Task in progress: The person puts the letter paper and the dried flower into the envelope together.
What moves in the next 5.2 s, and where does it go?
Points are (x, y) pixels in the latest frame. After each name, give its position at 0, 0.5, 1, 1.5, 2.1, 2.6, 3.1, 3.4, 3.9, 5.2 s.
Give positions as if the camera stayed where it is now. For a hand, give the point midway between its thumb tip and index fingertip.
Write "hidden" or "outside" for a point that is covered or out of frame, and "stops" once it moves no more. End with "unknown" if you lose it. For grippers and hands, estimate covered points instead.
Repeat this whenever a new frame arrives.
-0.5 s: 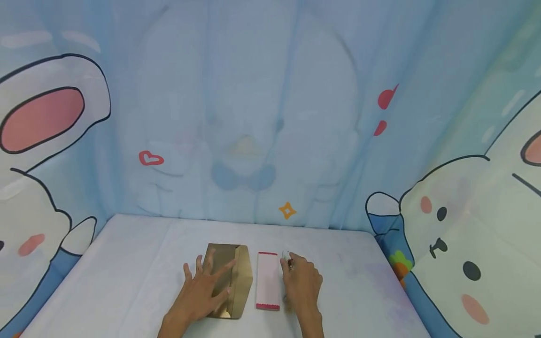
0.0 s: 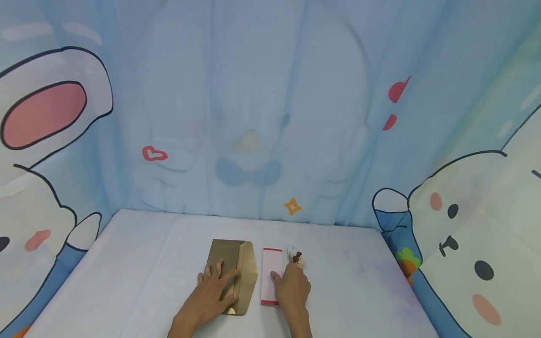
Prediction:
pink letter paper with red edges: (271, 276) (269, 276) (269, 268) (249, 274) (246, 274) (245, 273) (242, 273) (241, 272) (239, 271) hidden
right hand: (292, 270) (293, 270) (295, 264) (275, 269) (272, 270) (270, 267) (265, 267) (263, 266) (261, 265) (252, 268)

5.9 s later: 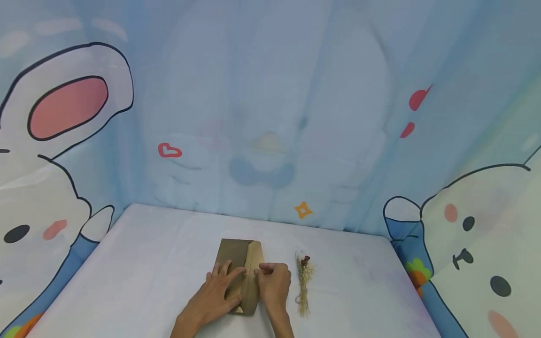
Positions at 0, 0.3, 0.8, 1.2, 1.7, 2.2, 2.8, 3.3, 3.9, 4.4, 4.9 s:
small dried flower bouquet: (303, 282) (303, 282) (303, 282) (307, 278) (306, 280) (303, 280) (288, 276) (270, 273) (253, 274) (244, 269) hidden
right hand: (274, 264) (295, 259) (323, 272) (321, 274) (323, 274) (320, 271) (305, 265) (288, 262) (274, 266) (263, 265) unknown

